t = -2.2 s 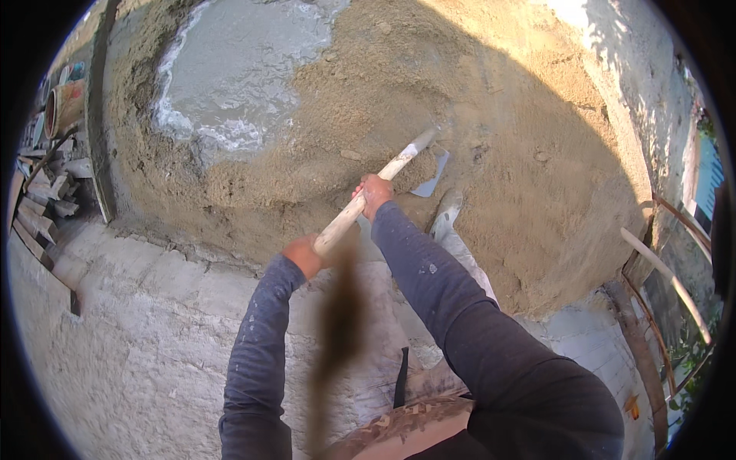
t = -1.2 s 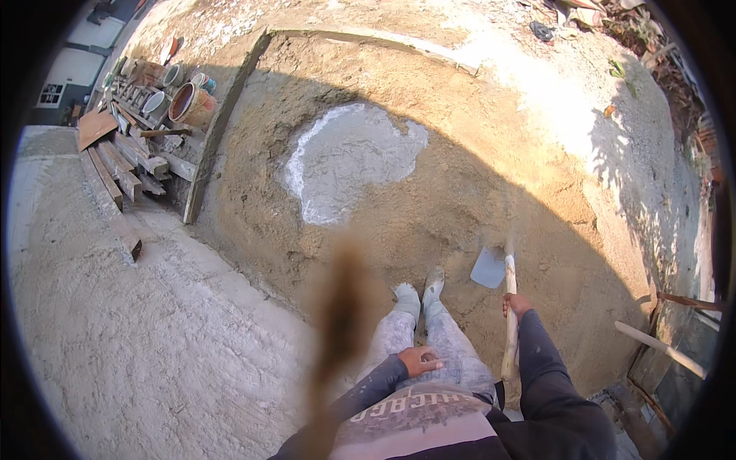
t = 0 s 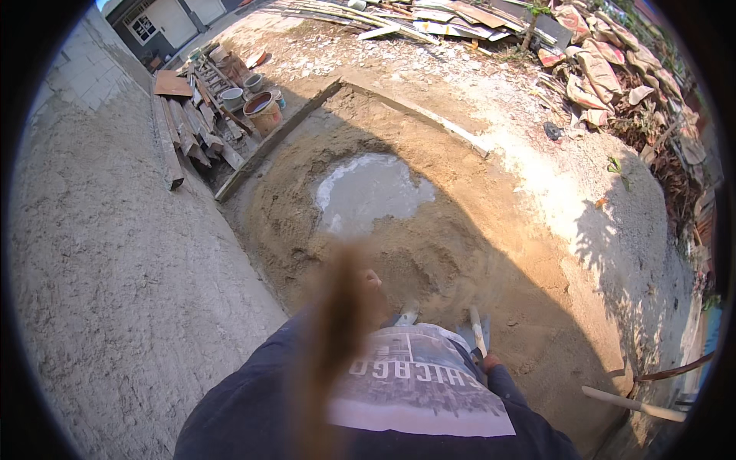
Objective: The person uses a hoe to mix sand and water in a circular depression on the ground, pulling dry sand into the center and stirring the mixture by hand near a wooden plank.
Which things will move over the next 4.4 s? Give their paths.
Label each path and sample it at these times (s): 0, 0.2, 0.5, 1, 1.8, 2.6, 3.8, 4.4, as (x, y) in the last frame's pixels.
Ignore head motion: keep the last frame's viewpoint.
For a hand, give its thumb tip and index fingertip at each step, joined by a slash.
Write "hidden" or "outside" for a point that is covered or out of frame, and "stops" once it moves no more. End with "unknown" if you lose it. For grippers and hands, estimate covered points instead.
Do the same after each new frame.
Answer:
wooden-handled hoe: (478, 336) (486, 349) (508, 360) (480, 335) (457, 308) hidden (489, 295) (415, 287)
left hand: (380, 283)/(377, 283) (409, 346)/(407, 339) (375, 391)/(371, 394) (374, 375)/(374, 376) (363, 383)/(364, 383) (290, 300)/(293, 300) (411, 299)/(409, 299) (353, 338)/(351, 337)
right hand: (473, 365)/(481, 365) (487, 374)/(495, 375) (505, 375)/(515, 374) (488, 356)/(498, 353) (433, 310)/(440, 287) (439, 366)/(448, 363) (497, 318)/(500, 314) (439, 306)/(446, 299)

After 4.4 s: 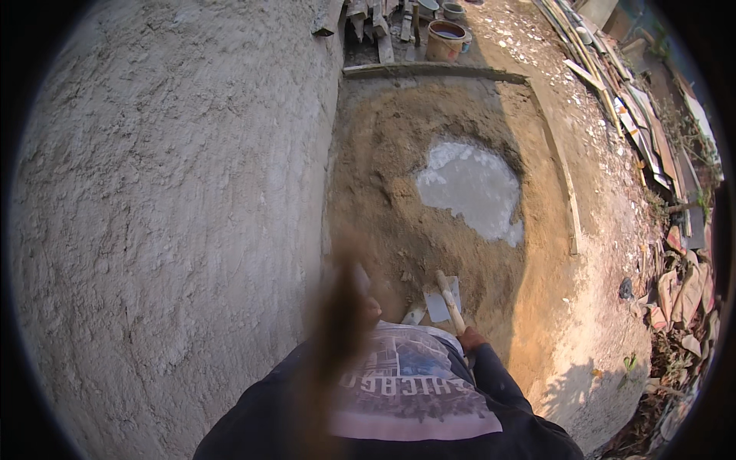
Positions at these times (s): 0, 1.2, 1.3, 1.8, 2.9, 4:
wooden-handled hoe: (452, 308) (365, 123) (358, 125) (385, 148) (364, 165) (353, 144)
left hand: (377, 311)/(375, 307) (372, 129)/(366, 133) (364, 130)/(355, 131) (397, 155)/(393, 159) (373, 174)/(367, 181) (359, 152)/(352, 159)
right hand: (454, 340)/(462, 338) (361, 149)/(367, 150) (356, 148)/(364, 149) (399, 180)/(404, 184) (368, 196)/(375, 201) (343, 176)/(352, 178)

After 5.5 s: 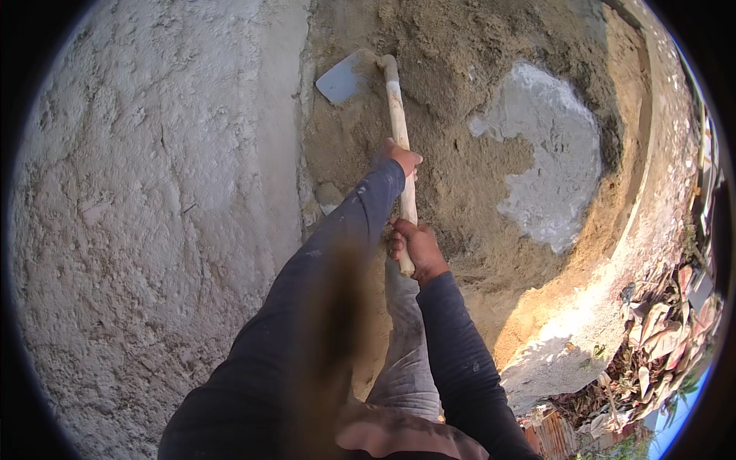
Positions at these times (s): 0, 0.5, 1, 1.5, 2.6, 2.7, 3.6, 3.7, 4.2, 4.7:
wooden-handled hoe: (399, 129) (451, 219) (351, 119) (302, 193) (433, 258) (392, 236) (473, 299) (479, 306) (332, 204) (356, 235)
left hand: (420, 157)/(404, 146) (492, 261)/(480, 262) (378, 147)/(367, 146) (321, 223)/(319, 226) (458, 304)/(438, 297) (423, 263)/(402, 258) (516, 345)/(510, 341) (514, 377)/(510, 368) (351, 211)/(355, 210) (376, 243)/(364, 243)
right hand: (394, 223)/(394, 223) (478, 357)/(485, 353) (349, 246)/(362, 236) (298, 296)/(310, 285) (442, 374)/(445, 364) (424, 336)/(422, 330) (506, 408)/(513, 402) (500, 425)/(508, 417) (347, 276)/(360, 273) (373, 334)/(381, 333)

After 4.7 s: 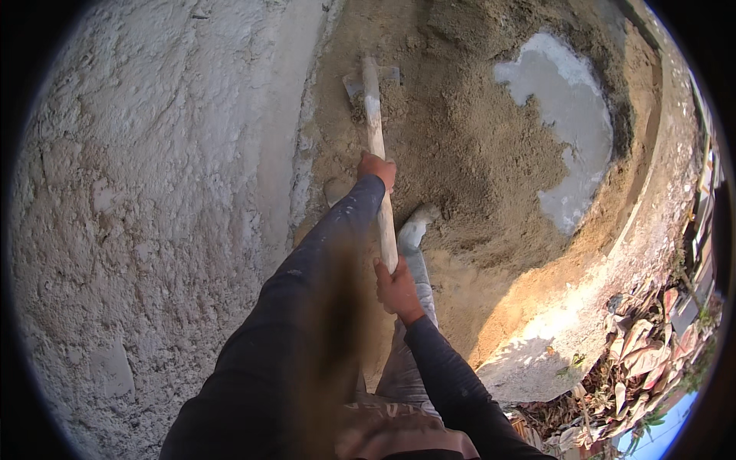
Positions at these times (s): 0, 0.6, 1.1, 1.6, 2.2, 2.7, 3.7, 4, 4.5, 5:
wooden-handled hoe: (376, 140) (513, 214) (392, 92) (329, 156) (408, 222) (418, 215) (518, 270) (506, 229) (445, 186) (556, 278)
left hand: (392, 162)/(377, 162) (536, 236)/(520, 232) (414, 104)/(403, 104) (342, 191)/(326, 187) (434, 231)/(429, 230) (441, 219)/(434, 220) (549, 294)/(541, 289) (538, 266)/(523, 258) (461, 187)/(459, 190) (580, 302)/(576, 306)
right hand: (377, 261)/(385, 267) (553, 362)/(554, 355) (374, 201)/(386, 192) (314, 259)/(326, 244) (452, 297)/(455, 286) (474, 306)/(475, 295) (553, 377)/(561, 368) (531, 352)/(537, 339) (475, 267)/(476, 263) (565, 388)/(571, 376)

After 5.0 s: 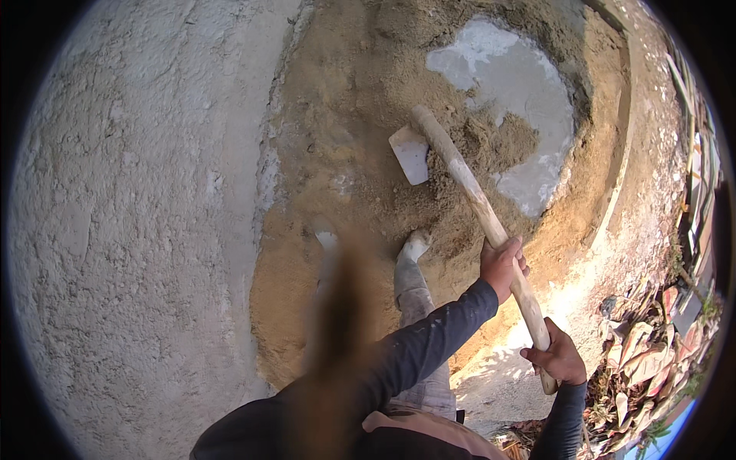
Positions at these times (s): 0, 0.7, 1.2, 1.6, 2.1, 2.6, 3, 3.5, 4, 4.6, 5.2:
wooden-handled hoe: (483, 210) (250, 286) (252, 255) (254, 233) (308, 237) (330, 250) (348, 260) (369, 272) (444, 290) (517, 305) (538, 355)
left hand: (521, 237)/(518, 243) (283, 314)/(278, 313) (275, 298)/(269, 297) (266, 263)/(260, 261) (309, 270)/(300, 267) (275, 292)/(270, 289) (273, 298)/(271, 284) (356, 291)/(348, 288) (414, 305)/(409, 298) (506, 325)/(507, 312) (488, 399)/(494, 382)
right hand: (526, 351)/(533, 337) (538, 349)/(534, 354) (468, 336)/(467, 329) (444, 376)/(442, 376) (395, 394)/(402, 390) (463, 388)/(465, 383) (419, 395)/(419, 392) (421, 404)/(417, 402) (424, 396)/(420, 396) (487, 406)/(484, 404) (535, 349)/(531, 349)

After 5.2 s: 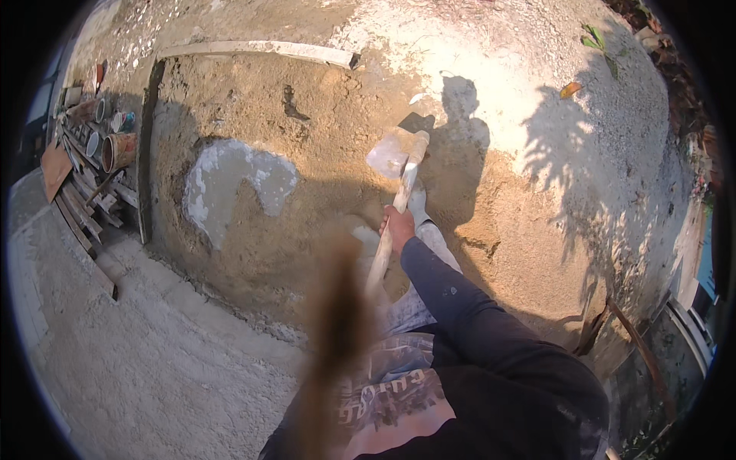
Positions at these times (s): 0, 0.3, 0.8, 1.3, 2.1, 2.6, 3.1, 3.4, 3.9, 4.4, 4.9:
wooden-handled hoe: (400, 201) (442, 190) (356, 177) (249, 178) (328, 208) (216, 234) (310, 199) (375, 234) (382, 238) (258, 259) (184, 274)
left hand: (373, 319)/(357, 305) (415, 261)/(410, 251) (331, 212)/(329, 212) (214, 260)/(219, 250) (307, 253)/(306, 249) (195, 293)/(189, 282) (310, 295)/(305, 284) (367, 307)/(362, 299) (362, 285)/(359, 280) (237, 300)/(233, 290) (203, 352)/(198, 348)
right hand: (386, 208)/(386, 214) (438, 186)/(439, 193) (366, 162)/(367, 164) (242, 183)/(254, 184) (336, 194)/(337, 195) (225, 214)/(225, 215) (303, 206)/(308, 209) (373, 231)/(374, 234) (383, 225)/(384, 230) (266, 241)/(267, 242) (178, 284)/(186, 283)

